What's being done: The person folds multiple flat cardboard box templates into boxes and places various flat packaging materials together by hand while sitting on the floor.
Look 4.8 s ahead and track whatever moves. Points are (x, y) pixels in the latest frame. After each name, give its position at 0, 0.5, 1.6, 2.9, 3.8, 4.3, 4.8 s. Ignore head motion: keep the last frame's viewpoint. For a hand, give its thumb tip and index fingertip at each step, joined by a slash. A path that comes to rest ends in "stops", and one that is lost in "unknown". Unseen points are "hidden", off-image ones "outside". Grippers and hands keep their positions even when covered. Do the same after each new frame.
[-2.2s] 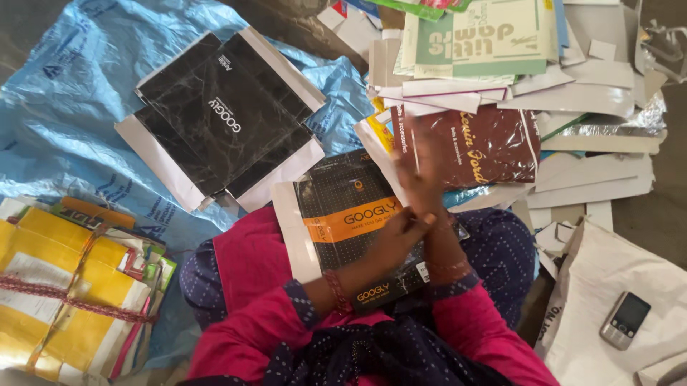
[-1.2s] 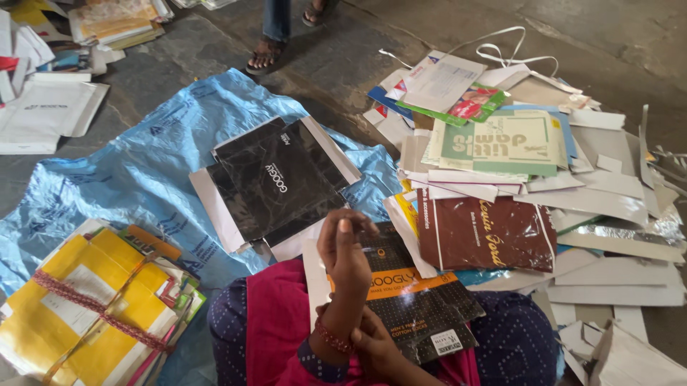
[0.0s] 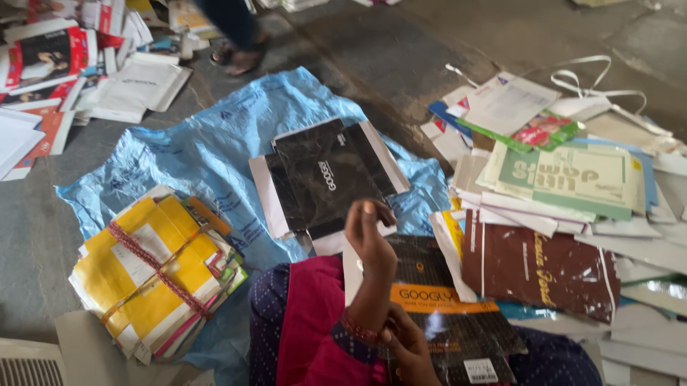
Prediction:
maroon Kevin Ford package: (539, 268) (539, 268) (539, 268) (539, 268) (561, 279) outside outside
left hand: (368, 206)/(380, 210) (345, 197)/(361, 190) (332, 193)/(359, 184) outside (393, 335)/(394, 332) (363, 285)/(366, 285) (355, 282)/(358, 282)
right hand: (385, 331)/(382, 303) (391, 321)/(406, 283) (389, 309)/(394, 295) (532, 330)/(527, 328) (637, 323)/(651, 320) outside outside

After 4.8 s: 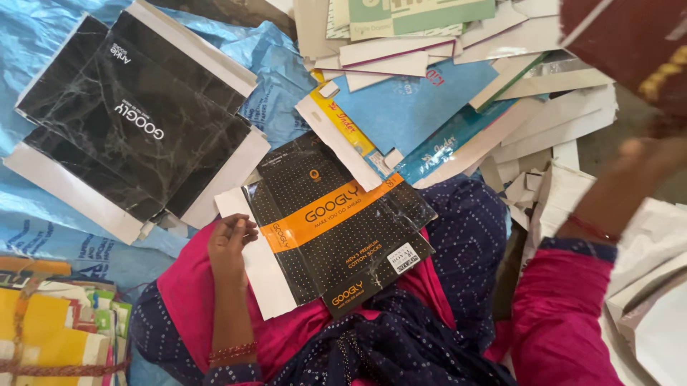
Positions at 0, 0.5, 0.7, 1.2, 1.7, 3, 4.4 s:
maroon Kevin Ford package: (639, 48) (545, 51) (533, 91) stops
purple box template with white flaps: (392, 58) (392, 58) (392, 58) (384, 63) (413, 15) (333, 226) (319, 234)
black and orange Googly box template: (331, 223) (324, 223) (323, 222) (317, 226) (328, 226) (355, 292) (355, 292)
bunch of small brown cardboard scraps: hidden hidden hidden hidden hidden (364, 118) (361, 143)
left hand: (241, 222)/(245, 218) (249, 220)/(253, 218) (248, 220)/(253, 218) (251, 218)/(255, 217) (255, 214)/(258, 212) (287, 223)/(239, 197) (274, 232)/(231, 204)
right hand: outside (496, 83)/(551, 85) (408, 101)/(407, 74) (425, 74)/(421, 64) (531, 25)/(523, 14) (387, 139)/(381, 118) (370, 149)/(353, 135)

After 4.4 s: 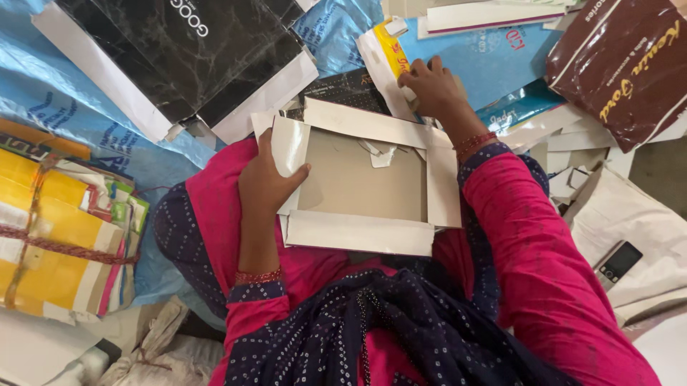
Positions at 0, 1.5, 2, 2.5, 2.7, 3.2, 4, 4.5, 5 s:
purple box template with white flaps: (365, 177) (376, 166) (378, 159) (392, 162) (392, 167) (389, 162) (397, 168) (388, 169) (383, 168)
bunch of small brown cardboard scraps: (411, 96) (599, 166) hidden hidden hidden hidden hidden hidden hidden
left hand: (309, 168)/(270, 129) (280, 165)/(281, 130) (291, 167)/(289, 138) (294, 166)/(289, 133) (298, 164)/(290, 129) (298, 166)/(295, 146) (342, 153)/(351, 110) (318, 137)/(315, 113) (322, 119)/(322, 111)
right hand: (419, 105)/(405, 86) (577, 146)/(616, 142) (485, 151)/(512, 120) (524, 156)/(530, 124) (507, 158)/(502, 123) (466, 104)/(464, 69) (434, 124)/(440, 80) (430, 102)/(439, 74) (421, 111)/(469, 88)

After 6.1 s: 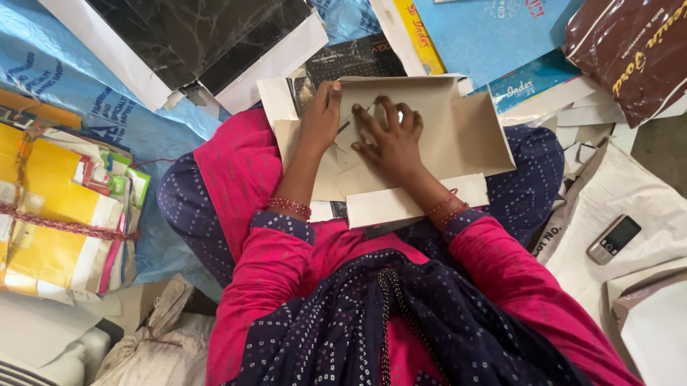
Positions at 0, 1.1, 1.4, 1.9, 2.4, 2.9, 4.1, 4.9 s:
purple box template with white flaps: (403, 150) (412, 145) (408, 146) (405, 138) (403, 138) (398, 141) (418, 158) (477, 178)
bunch of white cardboard scraps: (381, 118) (650, 163) (594, 159) hidden hidden hidden hidden hidden
small white cardboard tab: hidden (398, 139) (398, 139) (384, 138) (373, 126) (364, 143) (503, 204) hidden
left hand: (336, 83)/(339, 86) (338, 86)/(340, 81) (336, 87)/(339, 81) (333, 85)/(337, 77) (338, 83)/(338, 72) (341, 84)/(340, 74) (417, 245)/(413, 191) (396, 214)/(440, 204)
right hand: (354, 147)/(358, 106) (630, 113)/(632, 117) (636, 147)/(658, 160) (395, 158)/(384, 125) (372, 135)/(367, 114) (364, 157)/(350, 126) (514, 216)/(520, 197) (643, 143)/(604, 123)

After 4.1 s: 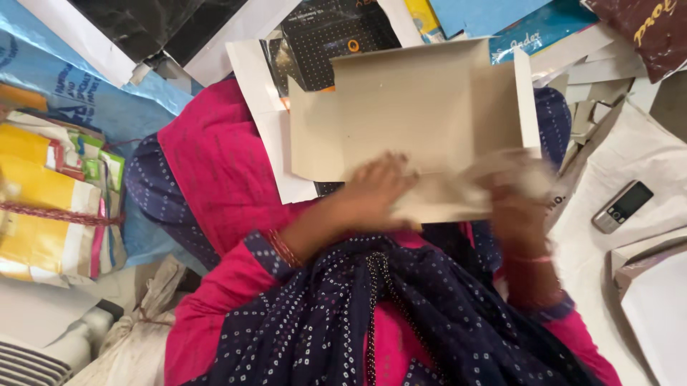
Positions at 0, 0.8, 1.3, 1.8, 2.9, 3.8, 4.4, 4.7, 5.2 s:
purple box template with white flaps: (413, 127) (508, 151) (635, 87) (412, 100) (399, 81) (390, 91) (382, 76) (379, 83) (374, 89)
left hand: (414, 220)/(409, 162) (388, 194)/(436, 181) (341, 128)/(349, 84) (311, 80)/(301, 57) (319, 79)/(291, 44) (314, 85)/(291, 56) (304, 85)/(277, 56) (298, 85)/(274, 60) (291, 84)/(278, 55)
right hand: (516, 185)/(524, 164) (663, 99)/(619, 78) outside outside outside (491, 20)/(479, 17) (439, 92)/(449, 64) (397, 163)/(404, 117) (403, 210)/(380, 166)

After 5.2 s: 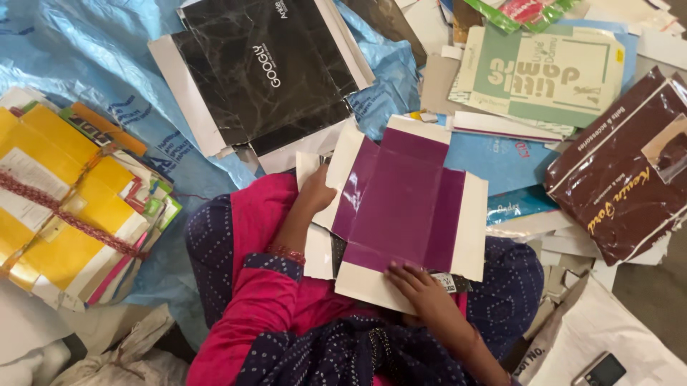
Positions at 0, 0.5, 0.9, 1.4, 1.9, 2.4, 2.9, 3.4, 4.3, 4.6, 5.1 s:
purple box template with white flaps: (399, 209) (327, 47) (258, 48) (248, 36) (256, 37) (263, 36) (290, 63) stops
light blue box template: (496, 163) (496, 163) (496, 163) (496, 163) (496, 163) (496, 163) (497, 153) (520, 161) (536, 176) (547, 179) (542, 265)
black and orange Googly box template: (327, 252) (327, 252) (327, 252) (327, 252) (327, 252) (371, 212) (379, 213) (397, 223) stops
left hand: (333, 186)/(329, 164) (238, 98)/(212, 67) (233, 108)/(179, 83) (270, 128)/(249, 94) (274, 127)/(249, 94) (286, 117)/(268, 92) (369, 204)/(362, 192) (455, 267)/(449, 235) (492, 334)/(494, 279) (483, 343)/(479, 305) (443, 289)/(446, 245)
right hand: (399, 312)/(387, 268) (410, 180)/(389, 168) (337, 138)/(320, 121) (321, 139)/(305, 120) (333, 190)/(329, 163) (355, 206)/(349, 185) (439, 178)/(460, 158) (487, 166)/(486, 152) (575, 235)/(577, 227) (559, 223)/(551, 223) (519, 235)/(514, 238)

